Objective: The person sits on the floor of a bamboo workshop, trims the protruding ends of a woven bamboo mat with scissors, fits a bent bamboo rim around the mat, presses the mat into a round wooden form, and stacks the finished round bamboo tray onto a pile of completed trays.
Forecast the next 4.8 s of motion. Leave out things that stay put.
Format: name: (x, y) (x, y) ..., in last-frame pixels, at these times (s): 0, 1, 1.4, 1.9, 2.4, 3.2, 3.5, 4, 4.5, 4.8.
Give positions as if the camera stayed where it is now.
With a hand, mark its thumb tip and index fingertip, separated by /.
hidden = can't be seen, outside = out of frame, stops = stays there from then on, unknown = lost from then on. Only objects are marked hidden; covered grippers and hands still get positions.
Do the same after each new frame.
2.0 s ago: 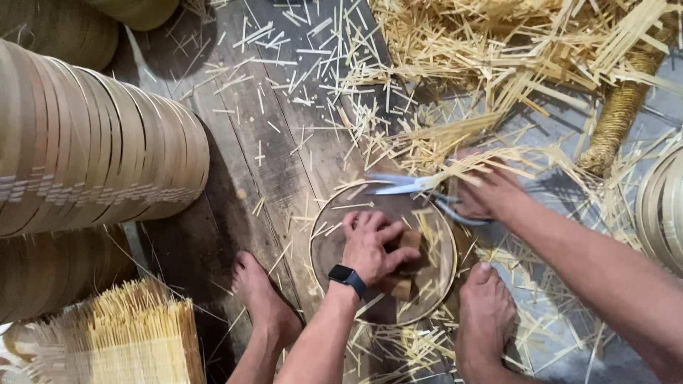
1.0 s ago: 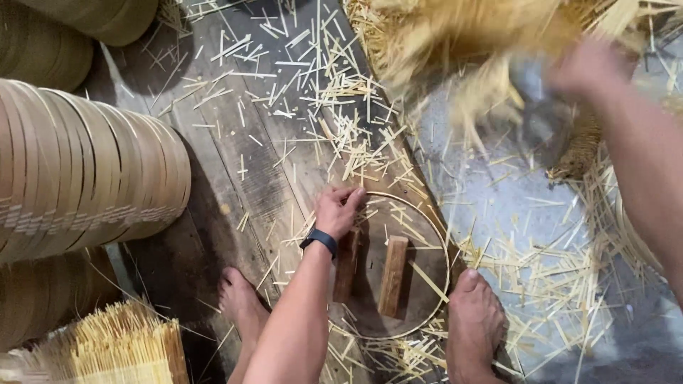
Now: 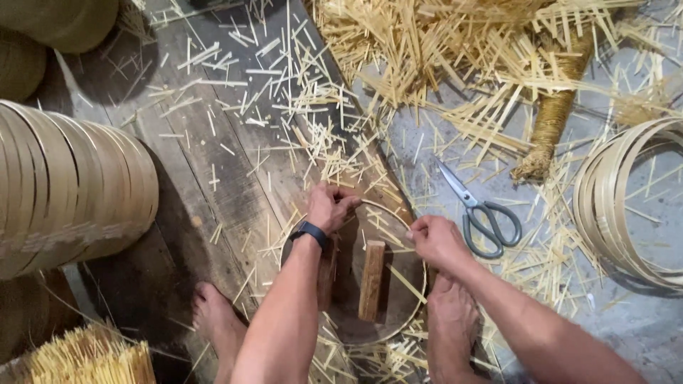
round dark wooden form with two handles: (355, 272) (361, 230) (355, 231) (352, 229) (347, 243) (438, 262) (409, 223) (347, 219) stops
round woven bamboo tray: (355, 272) (359, 231) (353, 232) (350, 231) (349, 240) (300, 232) (257, 235) (340, 211) (348, 214) outside
left hand: (356, 196)/(349, 193) (311, 269)/(305, 269) (334, 295)/(330, 299) (350, 290)/(340, 300) (269, 257)/(281, 257) (210, 238)/(227, 232) (133, 256)/(162, 281) (286, 281)/(289, 270) (310, 300)/(330, 280) (195, 284)/(202, 285)
right hand: (411, 231)/(415, 229) (427, 216)/(432, 214) (423, 224)/(428, 222) (414, 232)/(427, 230) (303, 239)/(335, 206) (468, 284)/(452, 248) (425, 254)/(419, 243) (432, 284)/(423, 268) (432, 283)/(428, 271) (438, 272)/(430, 263)

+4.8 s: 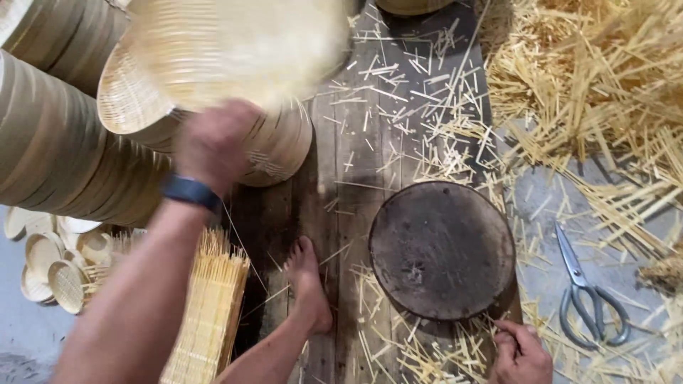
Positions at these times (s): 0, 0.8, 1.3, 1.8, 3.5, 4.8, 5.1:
round woven bamboo tray: (243, 43) (153, 83) stops
square woven bamboo mat: (203, 315) (203, 315) (157, 326) (73, 347) (459, 261) (443, 258) (446, 260)
left hand: (302, 238)/(296, 243) (297, 239)/(299, 249) (299, 242)/(306, 249) (299, 250)/(303, 254) (418, 339)/(442, 317) (381, 259)/(347, 242) (405, 236)/(360, 201)
right hand: (507, 337)/(501, 326) (512, 334)/(501, 323) (509, 329)/(502, 319) (511, 331)/(503, 319) (589, 279)/(551, 271) outside outside

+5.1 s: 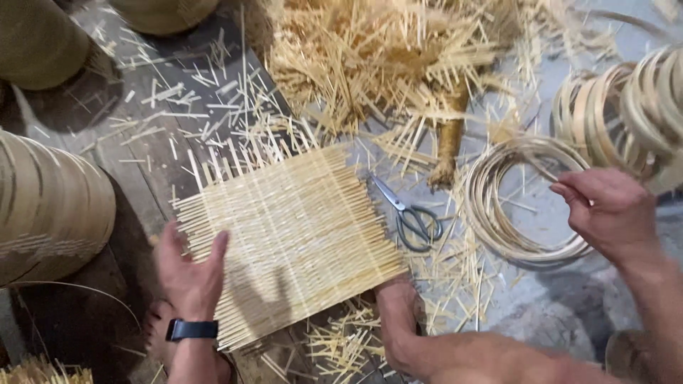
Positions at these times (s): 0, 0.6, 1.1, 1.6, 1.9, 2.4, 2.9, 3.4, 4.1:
square woven bamboo mat: (286, 241) (286, 241) (286, 241) (286, 241) (286, 241) (286, 241) (286, 241) (286, 241) (273, 224)
bent bamboo rim hoop: (608, 107) (271, 188) (282, 202) (270, 223) (283, 239) (275, 231) (276, 231) (282, 234) (282, 228)
left hand: (224, 234)/(162, 226) (151, 248)/(184, 251) (146, 250)/(181, 238) (169, 264)/(187, 274) (168, 249)/(182, 265) (207, 257)/(196, 245) (210, 258)/(202, 256) (215, 256)/(210, 257) (232, 193)/(221, 183)
right hand: (562, 183)/(567, 183) (356, 101)/(357, 114) (349, 129)/(337, 154) (344, 153)/(339, 185) (342, 150)/(366, 177) (328, 196)/(325, 179) (330, 196)/(334, 187) (336, 197)/(341, 189) (282, 291)/(273, 250)

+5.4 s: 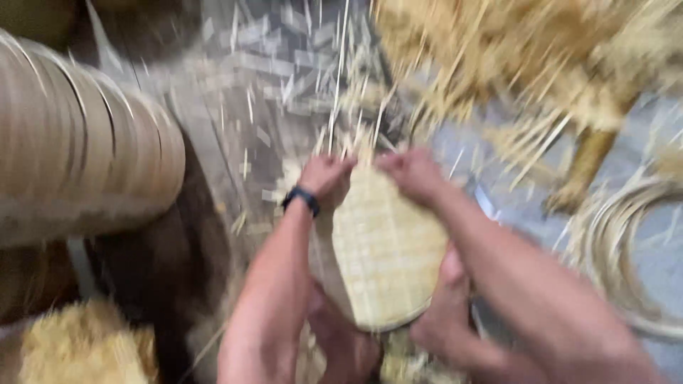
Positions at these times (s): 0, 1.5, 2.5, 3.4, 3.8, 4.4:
metal scissors with dark loop handles: (489, 210) (489, 210) (489, 210) (505, 259) (478, 271) (438, 212)
round dark wooden form with two handles: hidden hidden (385, 256) (370, 263) (369, 269) (373, 263)
square woven bamboo mat: (386, 245) (377, 242) (386, 257) (371, 269) (370, 275) (374, 269)
left hand: (355, 156)/(346, 173) (274, 242)/(263, 237) (298, 245)/(304, 252) (402, 264)/(318, 245) (402, 271)/(328, 239) (406, 270)/(328, 242)
right hand: (383, 168)/(387, 175) (482, 256)/(481, 243) (480, 241)/(462, 244) (501, 290)/(509, 283) (476, 292)/(489, 262) (455, 235)/(471, 219)

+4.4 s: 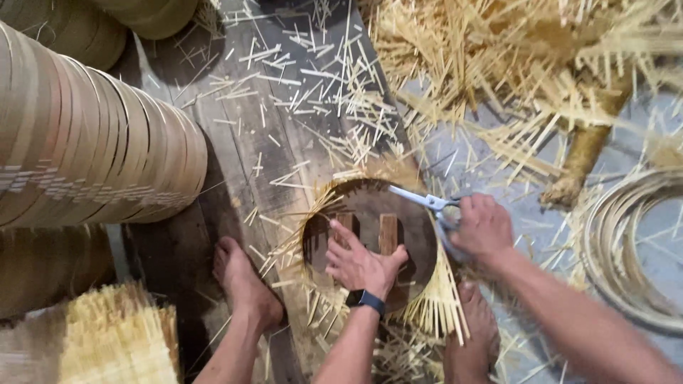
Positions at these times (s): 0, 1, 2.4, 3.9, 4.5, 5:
metal scissors with dark loop handles: (434, 203) (454, 200) (428, 206) (450, 202) (452, 196) (461, 212)
round dark wooden form with two handles: (369, 245) (375, 255) (377, 265) (379, 258) stops
square woven bamboo mat: (369, 250) (372, 256) (374, 264) (379, 258) stops
left hand: (401, 254)/(328, 224) (405, 261)/(352, 211) (412, 261)/(402, 238) (401, 287)/(385, 225) (384, 240)/(343, 220) (381, 240)/(368, 217)
right hand: (452, 225)/(468, 210) (463, 220)/(475, 206) (446, 214)/(462, 197) (472, 213)/(478, 201) (476, 211)/(486, 197) (482, 236)/(498, 223)

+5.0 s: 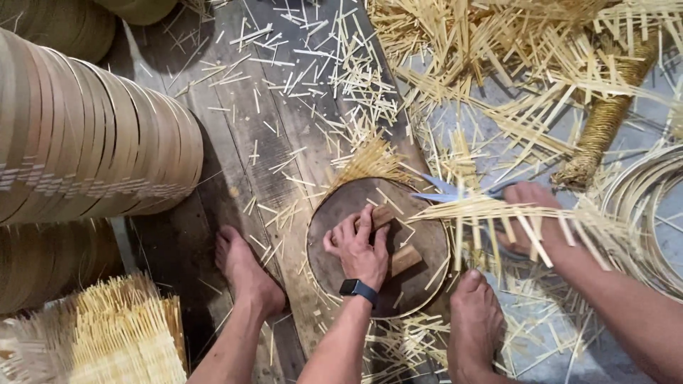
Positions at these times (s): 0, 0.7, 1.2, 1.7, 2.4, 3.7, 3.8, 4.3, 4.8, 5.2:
metal scissors with dark loop handles: (467, 195) (445, 189) (444, 192) (421, 197) (435, 165) (474, 170) stops
round dark wooden form with two handles: (379, 247) (379, 250) (371, 252) (368, 262) (369, 259) (370, 262) (375, 268) (369, 274) (370, 257) (381, 248)
square woven bamboo mat: (379, 247) (379, 250) (371, 252) (368, 262) (369, 259) (370, 262) (375, 268) (369, 274) (370, 257) (381, 248)
bent bamboo rim hoop: (379, 247) (379, 250) (371, 252) (368, 262) (369, 259) (370, 262) (375, 268) (369, 274) (370, 257) (381, 248)
left hand: (384, 228)/(371, 206) (402, 232)/(384, 214) (411, 257)/(393, 230) (411, 282)/(400, 253) (399, 254)/(355, 219) (375, 195)/(369, 180) (388, 199)/(382, 190) (371, 197)/(364, 196) (310, 223)/(307, 221) (322, 270)/(320, 271)
right hand: (490, 219)/(508, 204) (466, 190)/(475, 197) (460, 197)/(465, 183) (453, 192)/(458, 182) (455, 177)/(469, 160) (475, 213)/(489, 196) (448, 247)/(453, 244) (434, 254)/(441, 256) (434, 259)/(440, 259) (445, 245)/(450, 240)

